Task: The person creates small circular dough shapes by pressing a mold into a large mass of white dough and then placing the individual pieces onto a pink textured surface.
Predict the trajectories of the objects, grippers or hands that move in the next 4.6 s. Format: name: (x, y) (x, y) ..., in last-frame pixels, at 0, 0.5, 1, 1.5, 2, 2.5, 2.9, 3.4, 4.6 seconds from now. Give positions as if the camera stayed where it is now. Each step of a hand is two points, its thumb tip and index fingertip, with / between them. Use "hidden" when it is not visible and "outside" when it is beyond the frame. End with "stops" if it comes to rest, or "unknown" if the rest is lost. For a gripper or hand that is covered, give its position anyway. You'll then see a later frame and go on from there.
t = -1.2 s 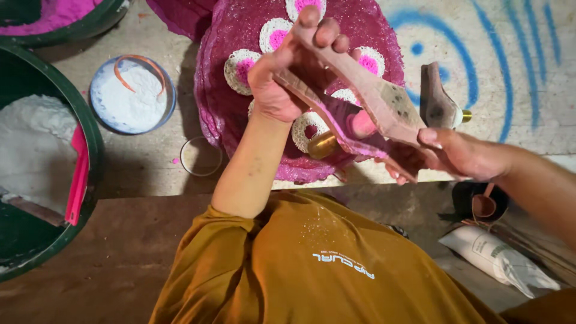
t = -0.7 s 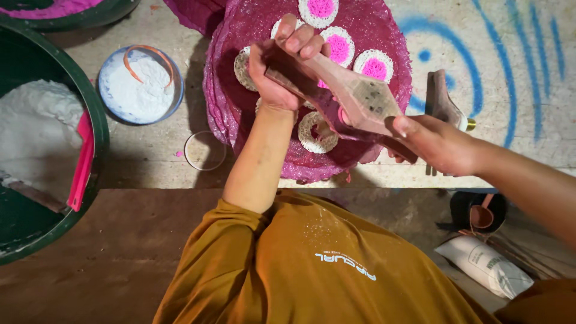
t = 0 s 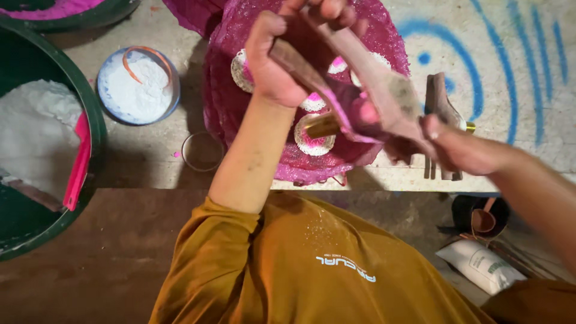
wooden dough press with pink dough and brass nozzle: (378, 103) (377, 99) (429, 60) (410, 57) (410, 51) stops
dark red mesh mat with dough rounds: (306, 86) (306, 86) (306, 86) (306, 86) (306, 99) (324, 102) outside outside (548, 39)
left hand: (275, 24)/(302, 23) (298, 19)/(320, 26) outside (223, 105)/(219, 89) (221, 92)/(218, 83) (226, 79)/(220, 75) (387, 25)/(384, 18) (514, 4)/(508, 5) (233, 166)/(218, 157)
right hand: (421, 120)/(385, 138) (415, 119)/(405, 147) (481, 103)/(423, 92) (408, 84)/(428, 77) (399, 92)/(400, 87) (394, 68)/(397, 67) (556, 68)/(549, 72) outside (419, 84)/(448, 39)

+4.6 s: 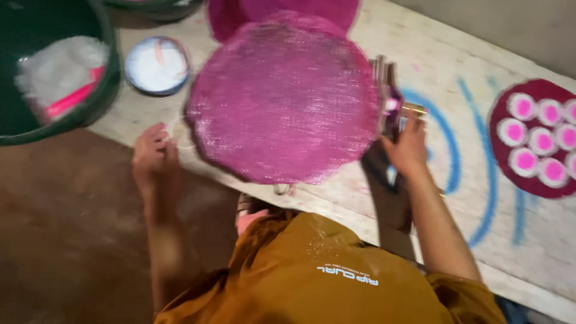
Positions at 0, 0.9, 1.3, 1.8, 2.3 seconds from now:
wooden dough press with pink dough and brass nozzle: (389, 103) (376, 112) (401, 108) (423, 174) (319, 103)
white ring mold: hidden (140, 97) (200, 98) (200, 98) (205, 74)
round pink mesh mat: (284, 101) (284, 101) (285, 102) (271, 106) (276, 94)
left hand: (174, 140)/(165, 127) (157, 113)/(148, 99) (224, 81)/(215, 62) (241, 58)/(232, 45) (232, 86)/(221, 74)
right hand: (381, 139)/(414, 107) (376, 141)/(400, 130) (383, 141)/(407, 138) (384, 197)/(404, 193) (316, 161)/(328, 135)

